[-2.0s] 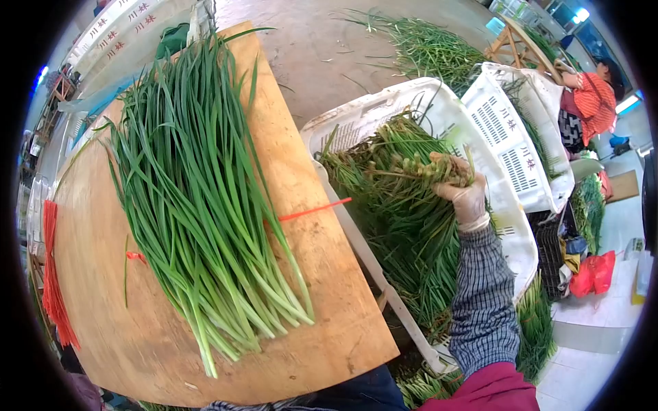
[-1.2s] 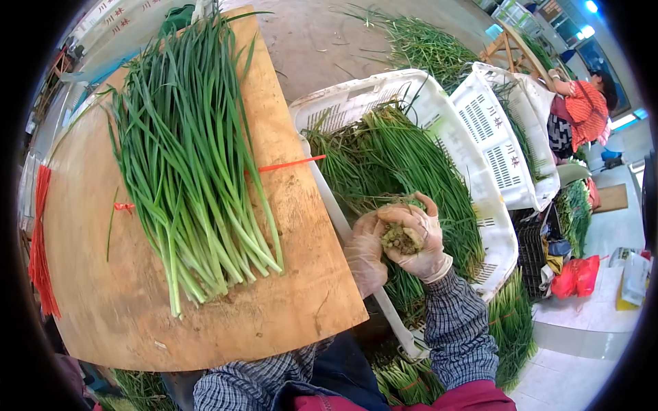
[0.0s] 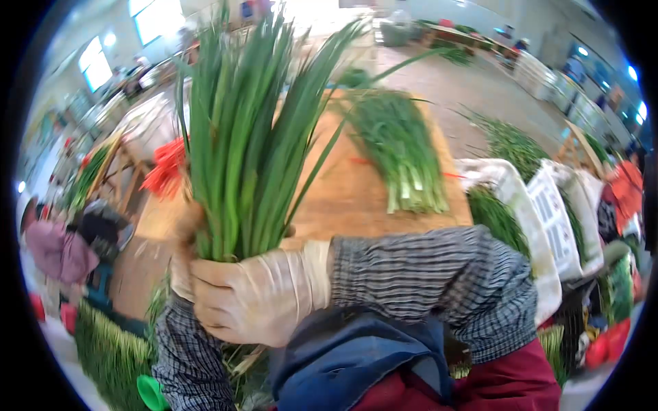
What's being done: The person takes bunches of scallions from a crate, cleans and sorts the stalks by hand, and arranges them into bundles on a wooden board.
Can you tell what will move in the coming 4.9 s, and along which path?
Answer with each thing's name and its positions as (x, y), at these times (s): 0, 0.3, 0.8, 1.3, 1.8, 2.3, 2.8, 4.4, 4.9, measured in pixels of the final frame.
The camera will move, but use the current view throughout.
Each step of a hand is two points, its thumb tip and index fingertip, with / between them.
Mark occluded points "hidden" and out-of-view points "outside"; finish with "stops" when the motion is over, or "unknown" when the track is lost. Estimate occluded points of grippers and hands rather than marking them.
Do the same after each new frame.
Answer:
bunch of green scallions: (245, 164) (232, 242) (232, 252) (220, 272) (145, 126) (170, 79) (182, 98) hidden hidden
left hand: (207, 205)/(257, 202) (222, 293)/(237, 285) (224, 300)/(235, 283) (218, 336)/(222, 305) (136, 111)/(148, 92) (176, 68)/(183, 53) (173, 93)/(180, 73) unknown
right hand: (245, 334)/(218, 318) (232, 354)/(211, 347) (294, 287)/(306, 269) (225, 258)/(221, 256) (122, 80)/(127, 71) (155, 56)/(163, 44) (152, 53)/(158, 56) unknown

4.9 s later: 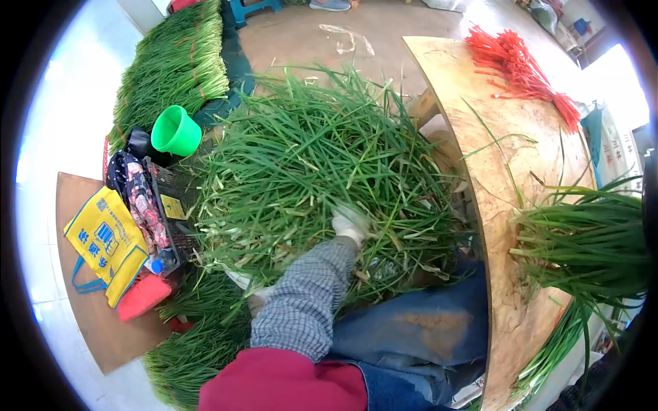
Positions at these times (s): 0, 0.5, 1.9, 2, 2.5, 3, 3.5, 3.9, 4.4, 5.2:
bunch of green scallions: hidden (634, 228) (622, 225) (629, 223) (608, 208) (613, 216) (611, 207) (610, 212) (608, 208) (611, 213)

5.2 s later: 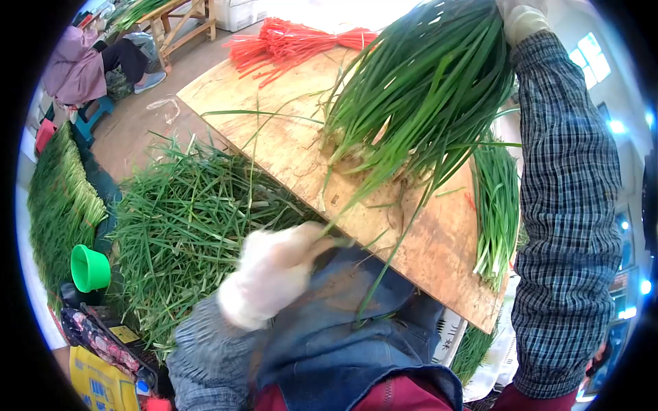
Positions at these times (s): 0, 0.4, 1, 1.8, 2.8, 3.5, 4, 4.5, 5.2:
bunch of green scallions: (432, 80) (428, 85) (433, 85) (400, 103) (376, 160) (369, 166) (369, 166) (372, 176) (349, 188)
left hand: (320, 245)/(319, 240) (146, 315)/(145, 316) (386, 184)/(372, 170) (260, 267)/(266, 252) (298, 260)/(297, 249) (252, 269)/(251, 261) (322, 255)/(321, 237) (179, 296)/(179, 296) (267, 260)/(272, 242)
right hand: outside outside/(509, 2) (516, 2)/(514, 5) (498, 11)/(496, 11) (472, 102)/(470, 102) (467, 113)/(463, 111) (463, 126)/(463, 119) (469, 129)/(467, 125) (449, 130)/(441, 131)

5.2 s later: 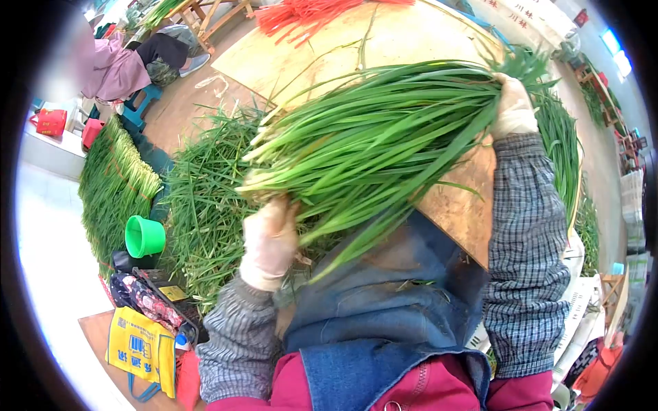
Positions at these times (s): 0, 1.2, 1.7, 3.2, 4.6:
bunch of green scallions: (389, 136) (389, 139) (393, 138) (409, 150) (418, 168)
left hand: (290, 204)/(295, 185) (205, 255)/(196, 242) (331, 200)/(323, 197) (219, 237)/(213, 222) (349, 237)/(339, 228)
right hand: (490, 70)/(483, 71) (492, 91)/(479, 87) (497, 91)/(483, 88) (510, 91)/(496, 85) (512, 99)/(503, 100)

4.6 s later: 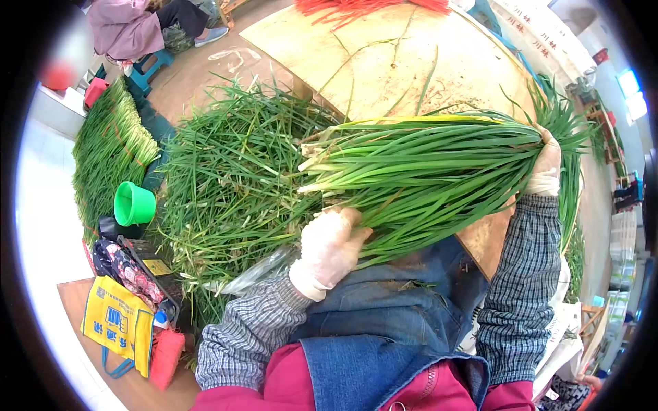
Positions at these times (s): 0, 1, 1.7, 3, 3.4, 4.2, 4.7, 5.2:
bunch of green scallions: (437, 173) (438, 171) (433, 183) (419, 162) (434, 168) (443, 172) stops
left hand: (366, 231)/(359, 220) (401, 225)/(400, 230) (258, 239)/(254, 226) (306, 200)/(306, 178) (294, 185)/(296, 182) (367, 209)/(365, 204) (366, 204)/(361, 200) (301, 215)/(300, 200)
right hand: (535, 124)/(527, 123) (539, 127)/(533, 126) (537, 129)/(528, 127) (544, 128)/(536, 120) (552, 139)/(546, 135) (556, 144)/(550, 136) stops

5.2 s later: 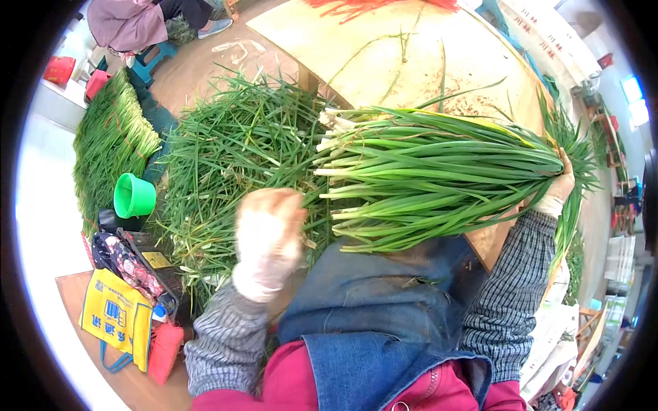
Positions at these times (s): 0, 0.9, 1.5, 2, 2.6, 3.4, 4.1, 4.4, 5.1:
bunch of green scallions: (444, 173) (450, 180) (452, 182) (461, 211) (484, 233) (477, 235) stops
left hand: (300, 214)/(300, 200) (383, 206)/(372, 176) (379, 202)/(383, 186) (330, 223)/(332, 214) (399, 242)/(401, 157) (225, 184)/(220, 191) (309, 240)/(314, 230) (290, 241)/(300, 224) (211, 219)/(212, 205)
right hand: (559, 151)/(553, 143) (562, 155)/(555, 149) (564, 158)/(560, 155) (587, 186)/(579, 196) (602, 225)/(597, 224) (593, 237)/(591, 232) (588, 238)/(590, 225) (588, 233)/(589, 222) (587, 213)/(579, 218)

